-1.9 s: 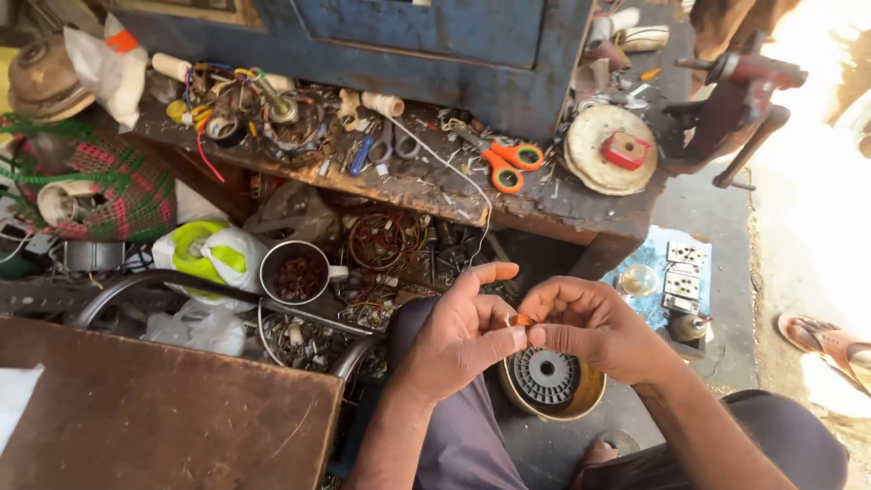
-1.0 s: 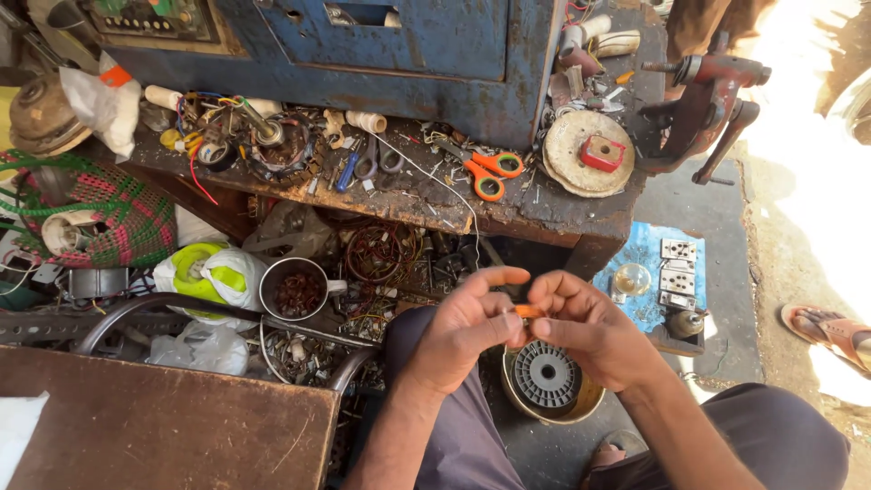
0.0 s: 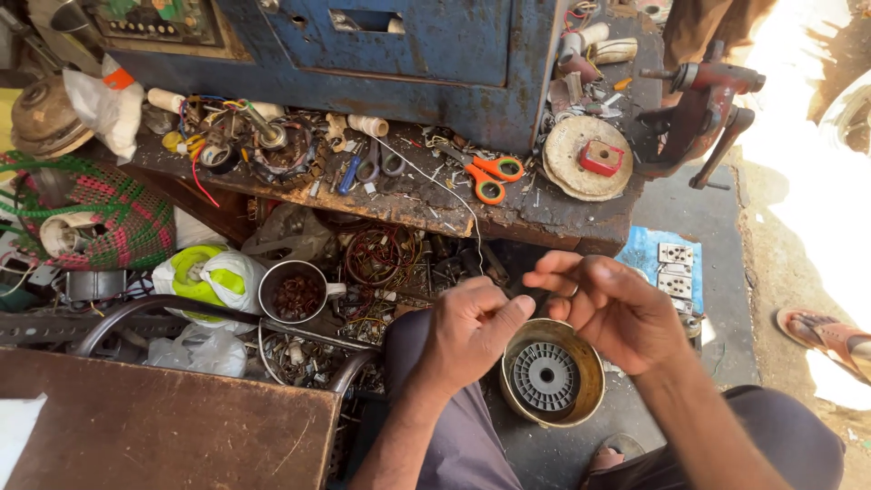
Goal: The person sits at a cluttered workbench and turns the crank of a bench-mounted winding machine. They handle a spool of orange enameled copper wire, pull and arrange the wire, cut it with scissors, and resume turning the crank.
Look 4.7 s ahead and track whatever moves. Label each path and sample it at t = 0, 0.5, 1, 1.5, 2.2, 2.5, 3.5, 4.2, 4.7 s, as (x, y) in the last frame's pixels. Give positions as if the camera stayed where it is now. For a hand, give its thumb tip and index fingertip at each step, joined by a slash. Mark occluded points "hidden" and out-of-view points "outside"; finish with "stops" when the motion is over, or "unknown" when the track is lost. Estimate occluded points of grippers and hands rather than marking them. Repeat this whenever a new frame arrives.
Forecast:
orange copper wire coil: hidden hidden (391, 123) outside outside outside stops
cream round disc: (588, 154) (588, 154) (588, 154) (588, 154) (588, 154) (606, 136) (664, 79) stops
red former block: (600, 158) (600, 158) (600, 158) (600, 158) (600, 158) (600, 158) (600, 158) (600, 158) (596, 183)
left hand: (526, 306)/(505, 327) (510, 307)/(495, 328) (365, 123)/(358, 80) outside (514, 77)/(522, 55) (596, 187)/(603, 88) (657, 72)/(644, 68) (584, 136)/(595, 111) (573, 207)/(580, 198)
right hand: (598, 266)/(554, 267) (509, 309)/(519, 329) (560, 333)/(558, 300) (591, 348)/(589, 333) (620, 264)/(632, 243) (591, 163)/(594, 131) (669, 111)/(696, 5) (654, 128)/(652, 14) (654, 129)/(654, 14)

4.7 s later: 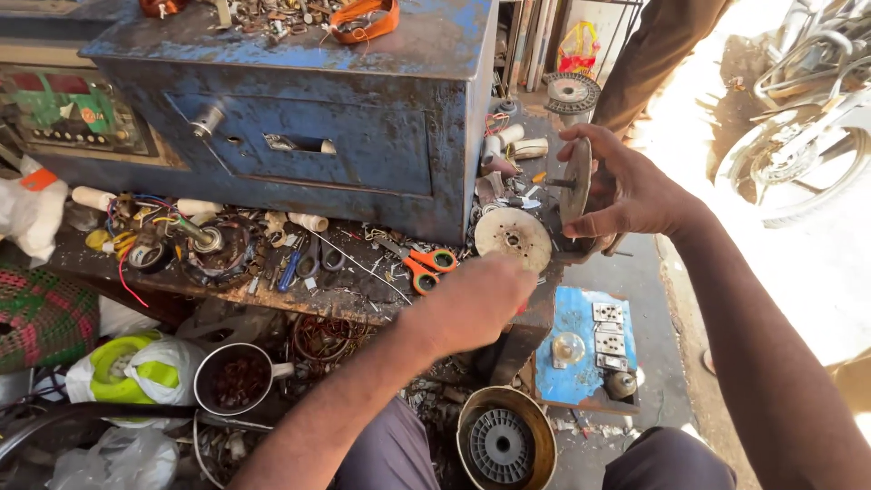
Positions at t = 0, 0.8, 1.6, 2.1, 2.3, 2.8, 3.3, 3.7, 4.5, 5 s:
cream round disc: (513, 240) (533, 248) (557, 169) (556, 180) stops
red former block: (521, 305) (562, 187) (566, 183) (566, 185) (566, 186) (566, 188) hidden hidden hidden hidden
left hand: (510, 301)/(516, 292) (542, 259)/(527, 201) (568, 203)/(561, 182) (528, 231)/(534, 222) (524, 245)/(520, 249) (538, 176)/(541, 163) (545, 168)/(547, 178) (553, 181)/(551, 173) (556, 177)/(554, 163) (552, 173)/(549, 163)

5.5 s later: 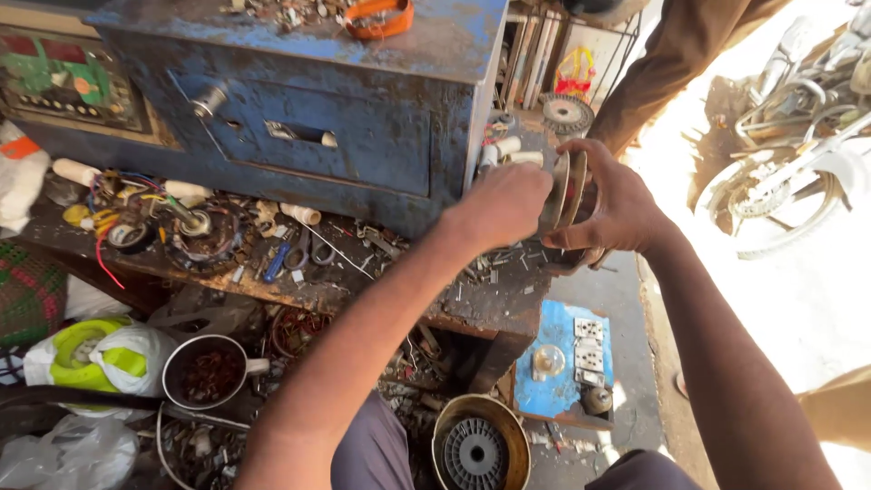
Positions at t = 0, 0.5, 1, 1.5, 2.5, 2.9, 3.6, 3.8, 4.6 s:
left hand: (536, 198)/(535, 195) (542, 188)/(542, 190) (512, 384)/(508, 373) (470, 390)/(471, 396) (556, 292)/(543, 289) (545, 162)/(541, 166) (535, 171)/(540, 173) (543, 190)/(544, 192) (548, 165)/(559, 141)
right hand: (554, 243)/(566, 149) (555, 240)/(560, 161) (559, 229)/(564, 187) (575, 231)/(638, 171) (572, 316)/(540, 291) (584, 145)/(594, 139) (574, 143)/(586, 140) (577, 143)/(587, 142) (576, 207)/(582, 210)

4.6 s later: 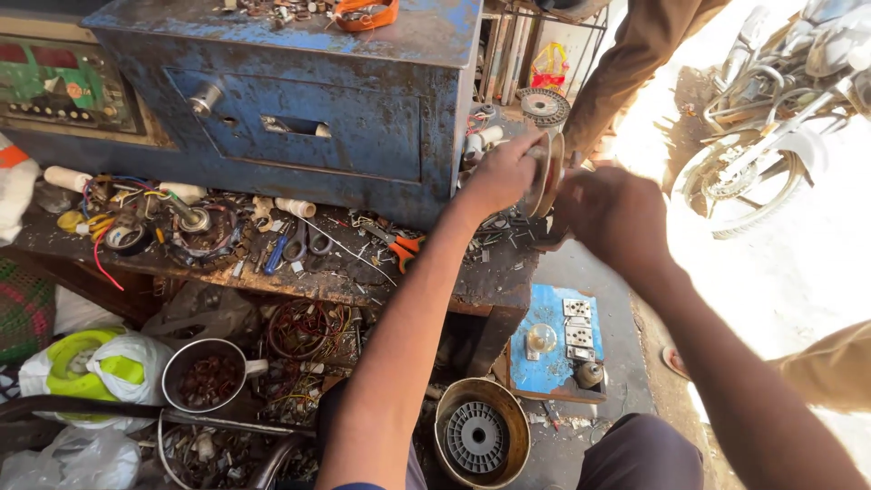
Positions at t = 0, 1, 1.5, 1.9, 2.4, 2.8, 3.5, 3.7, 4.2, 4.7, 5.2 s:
cream round disc: (550, 174) (570, 182) stops
cream round disc: (536, 174) (557, 180) stops
winding machine crank handle: hidden (602, 219) (615, 189) (602, 243) (602, 251) (603, 253) (612, 203) (604, 255) (609, 230) (613, 200) (625, 226)
left hand: (532, 156)/(542, 133) (546, 252)/(541, 230) (538, 284)/(550, 282) (542, 282)/(553, 281) (540, 285)/(550, 281) (539, 284)/(550, 280) (539, 284)/(549, 281) (542, 285)/(553, 281) stops
right hand: (561, 193)/(567, 196) (596, 232)/(596, 226) (637, 154)/(631, 158) (606, 260)/(602, 274) (602, 276)/(601, 284) (617, 267)/(612, 279) (642, 181)/(634, 183) (613, 294)/(626, 299) (604, 248)/(619, 251) (641, 180)/(626, 188) (668, 225)/(660, 246)

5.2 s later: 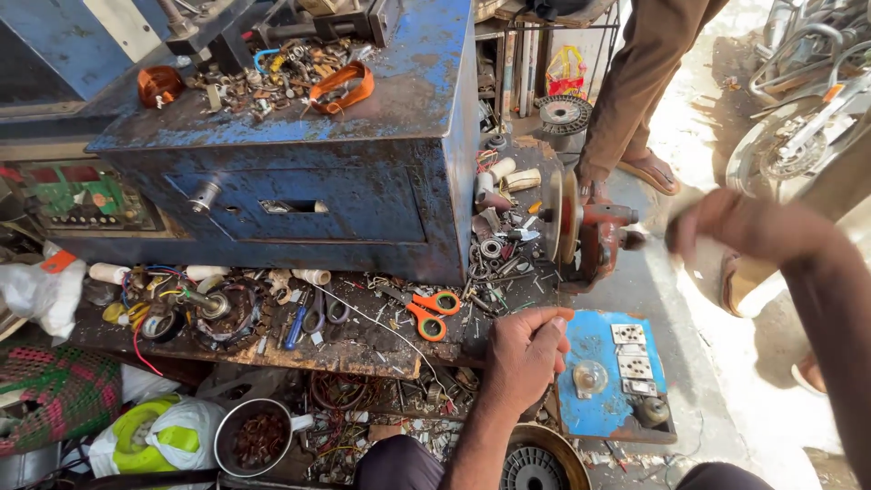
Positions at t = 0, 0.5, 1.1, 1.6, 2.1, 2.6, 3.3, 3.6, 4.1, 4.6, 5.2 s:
winding machine crank handle: (645, 241) (631, 269) (642, 220) (641, 265) (634, 265) (633, 239) (636, 269) (636, 221) (642, 246) (631, 276) (630, 224)
right hand: (694, 236)/(688, 260) (648, 303)/(642, 305) (699, 160)/(680, 186) (673, 293)/(678, 299) (654, 288)/(646, 298) (644, 248)/(642, 256) (666, 308)/(675, 315) (691, 159)/(672, 182) (690, 248)/(680, 258) (646, 313)/(658, 321) (656, 207)/(642, 200)

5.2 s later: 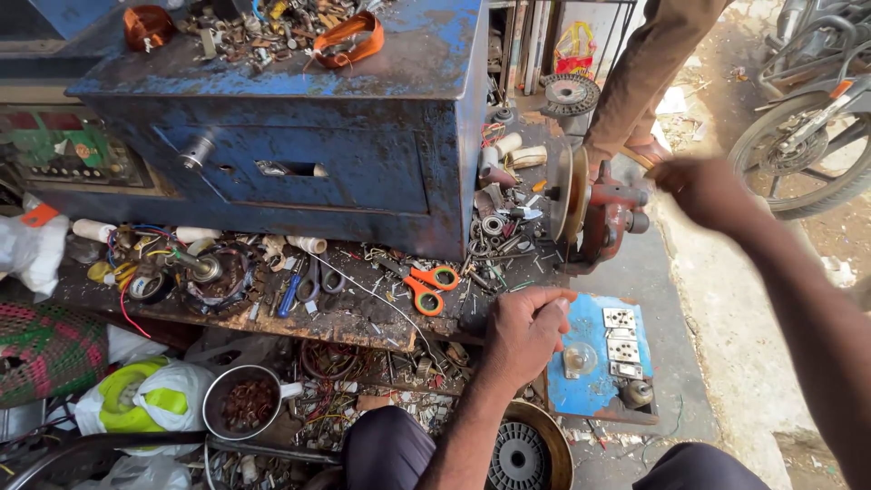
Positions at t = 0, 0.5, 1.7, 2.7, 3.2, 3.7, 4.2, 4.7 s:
winding machine crank handle: (642, 201) (649, 190) (639, 198) (655, 218) (652, 245) (644, 256) (632, 240) (636, 209)
right hand: (671, 185)/(657, 177) (697, 132)/(680, 156) (668, 181)/(657, 177) (715, 199)/(701, 222) (684, 284)/(683, 293) (664, 293)/(661, 306) (664, 260)/(644, 269) (657, 207)/(648, 214)

